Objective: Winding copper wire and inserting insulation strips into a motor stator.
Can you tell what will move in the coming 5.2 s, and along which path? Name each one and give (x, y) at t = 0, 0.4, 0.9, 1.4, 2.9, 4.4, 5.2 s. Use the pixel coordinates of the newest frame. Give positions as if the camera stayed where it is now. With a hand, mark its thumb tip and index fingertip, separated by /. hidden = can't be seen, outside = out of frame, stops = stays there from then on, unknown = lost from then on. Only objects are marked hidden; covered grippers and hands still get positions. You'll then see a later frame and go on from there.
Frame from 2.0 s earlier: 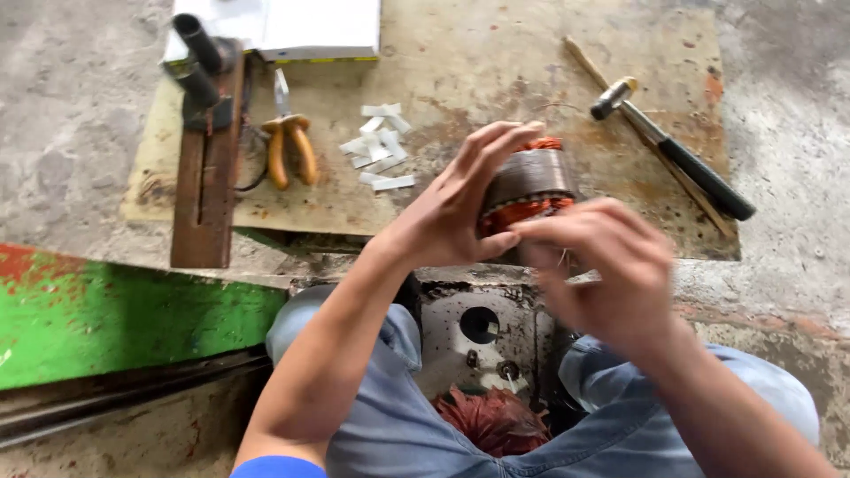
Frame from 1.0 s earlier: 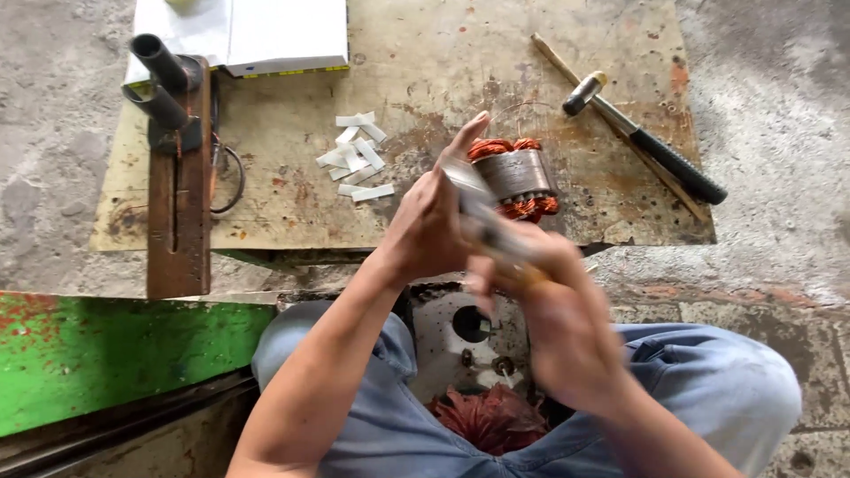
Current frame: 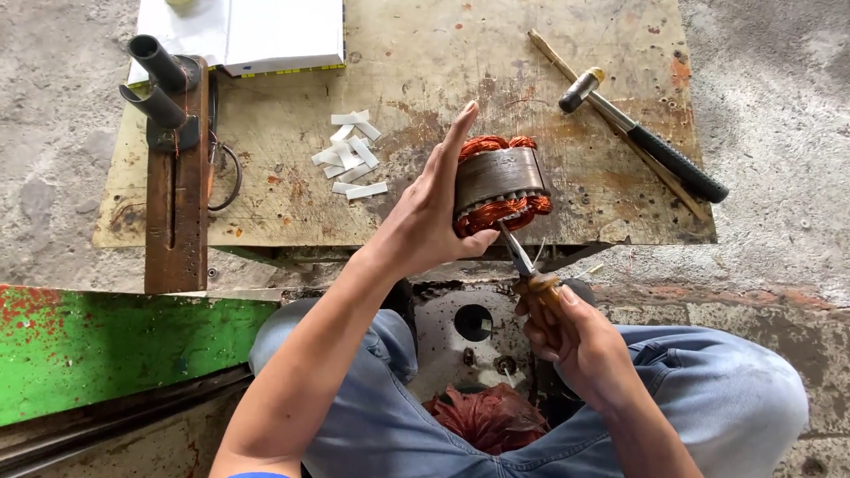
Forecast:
orange-handled long-nose pliers: (535, 281) (534, 280) (540, 292) (622, 196) (612, 179) stops
white insulation strip: hidden (501, 225) (500, 226) (500, 226) (506, 228) (489, 240) (481, 242)
right hand: (561, 294)/(522, 291) (559, 289)/(521, 290) (573, 297)/(562, 334) (619, 226)/(639, 220) (513, 243)/(522, 237) (496, 257)/(500, 247) (483, 259)/(488, 238)

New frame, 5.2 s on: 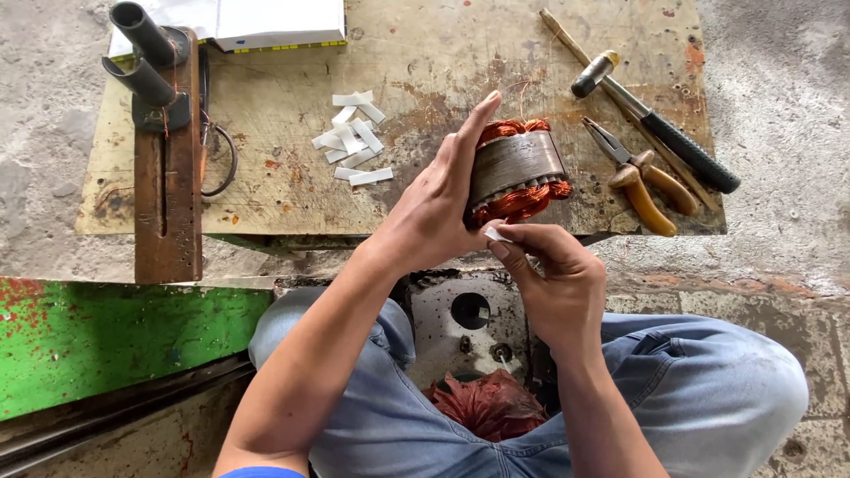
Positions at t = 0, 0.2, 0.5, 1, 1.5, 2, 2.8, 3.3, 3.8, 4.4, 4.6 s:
white insulation strip: (495, 234) (490, 233) (488, 233) (512, 222) (516, 216) (530, 230) (517, 224) (518, 213) hidden hidden hidden
right hand: (495, 251)/(500, 230) (493, 249)/(496, 229) (495, 243)/(495, 231) (516, 237)/(528, 219) (515, 224)/(524, 213) (513, 218)/(523, 215) (525, 241)/(528, 220) (518, 217)/(534, 214) (511, 238)/(512, 217) (511, 245)/(515, 213) (517, 246)/(513, 211)

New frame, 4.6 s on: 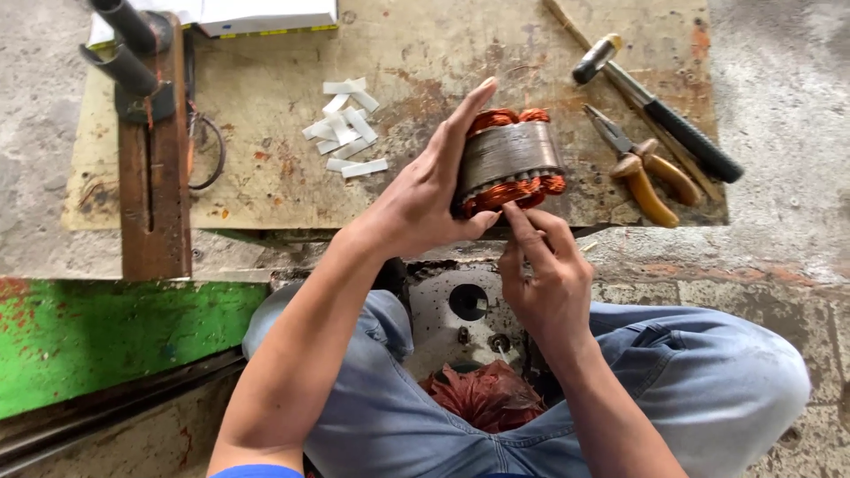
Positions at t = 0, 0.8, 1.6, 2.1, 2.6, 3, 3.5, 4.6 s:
small mallet with black grip: (652, 105) (652, 105) (769, 79) (518, 254) (537, 259) (520, 263) (695, 110) (680, 110)
left hand: (490, 217)/(486, 94) (485, 219)/(484, 102) (490, 203)/(488, 102) (501, 193)/(504, 121) (502, 196)/(503, 115) (501, 199)/(502, 116) (484, 163)/(495, 119) (486, 143)/(493, 121)
right hand: (515, 238)/(511, 202) (509, 217)/(518, 206) (755, 105)/(741, 81) (520, 285)/(527, 248) (540, 284)/(538, 250) (523, 286)/(522, 253) (691, 121)/(696, 93) (496, 214)/(483, 217)

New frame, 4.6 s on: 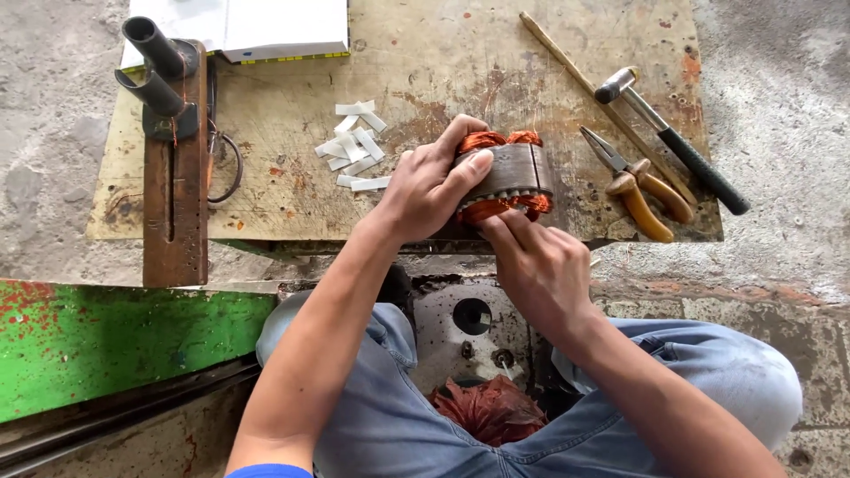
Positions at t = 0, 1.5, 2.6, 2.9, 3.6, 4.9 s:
small mallet with black grip: (665, 134) (665, 134) (554, 285) (534, 272) (672, 122) (645, 114)
left hand: (486, 161)/(493, 141) (511, 138)/(507, 123) (505, 136)/(471, 184) (505, 137)/(466, 184) (504, 134)/(504, 160) (505, 131)/(509, 132)
right hand: (496, 227)/(484, 230) (514, 328)/(490, 264) (569, 321)/(572, 285) (548, 305)/(543, 263) (673, 141)/(680, 109) (506, 225)/(489, 222)

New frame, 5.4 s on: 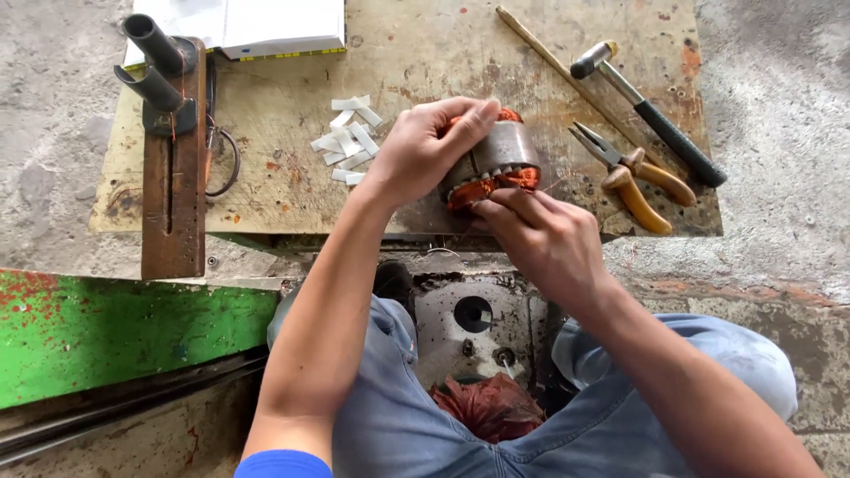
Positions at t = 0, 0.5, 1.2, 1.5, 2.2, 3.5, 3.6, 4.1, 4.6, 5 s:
wooden winding jig with two tubes: (174, 155) (163, 123) (229, 13) (280, 75) stops
thin copper wire lead: hidden (568, 179) (545, 193) (543, 194) (574, 185) (560, 292) (568, 307) (556, 279) (551, 337) (530, 315)
left hand: (493, 111)/(505, 116) (157, 117)/(121, 84) (252, 88)/(211, 60) (258, 78)/(241, 76) (49, 154)/(63, 159) (507, 291)/(548, 311) (494, 280)/(507, 310) (461, 265)/(476, 288) (481, 291)/(491, 322) (499, 266)/(512, 269)
right hand: (489, 209)/(479, 209) (601, 186)/(599, 183) (566, 197)/(565, 186) (566, 202)/(562, 192) (603, 198)/(598, 187) (588, 293)/(574, 283) (620, 338)/(606, 348) (600, 336)/(577, 312) (629, 389)/(582, 403) (611, 342)/(589, 335)

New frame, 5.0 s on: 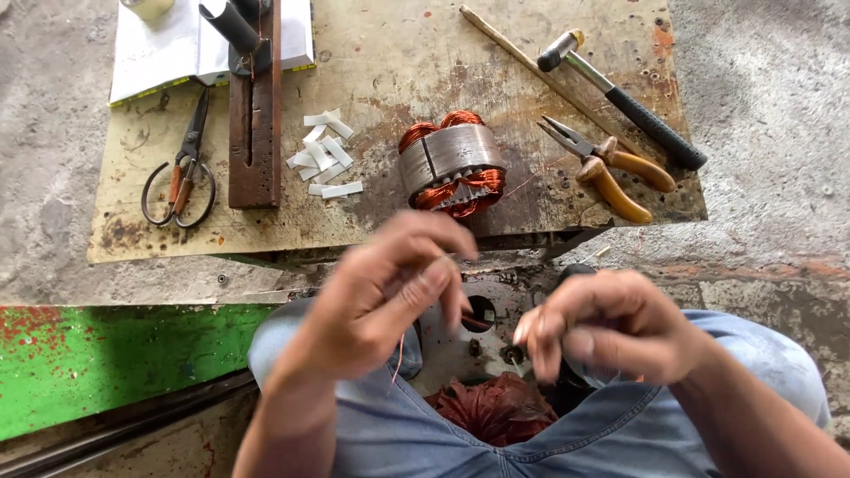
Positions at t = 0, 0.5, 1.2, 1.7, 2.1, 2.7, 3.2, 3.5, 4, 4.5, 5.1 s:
motor stator with copper windings: (452, 163) (459, 166) (454, 166) (455, 177) (460, 175) (469, 180) (482, 173) (486, 173) (489, 177) (481, 184) (481, 189)
thin copper wire lead: (483, 323) (509, 217) (477, 211) hidden hidden hidden hidden hidden hidden hidden hidden
left hand: (449, 276)/(464, 278) (437, 162)/(451, 91) (428, 181)/(423, 99) (452, 197)/(404, 118) (448, 196)/(385, 129) (396, 168)/(401, 160) (393, 182)/(401, 170) (396, 181)/(406, 170) (416, 166)/(403, 168) (394, 175)/(400, 154) (403, 222)/(419, 193)
right hand: (566, 345)/(543, 340) (535, 229)/(506, 233) (491, 221)/(474, 216) (498, 195)/(502, 161) (499, 202)/(492, 174) (506, 187)/(495, 173) (519, 192)/(505, 181) (526, 189)/(524, 190) (510, 189)/(509, 176) (506, 187)/(503, 178) (501, 184)/(508, 178)

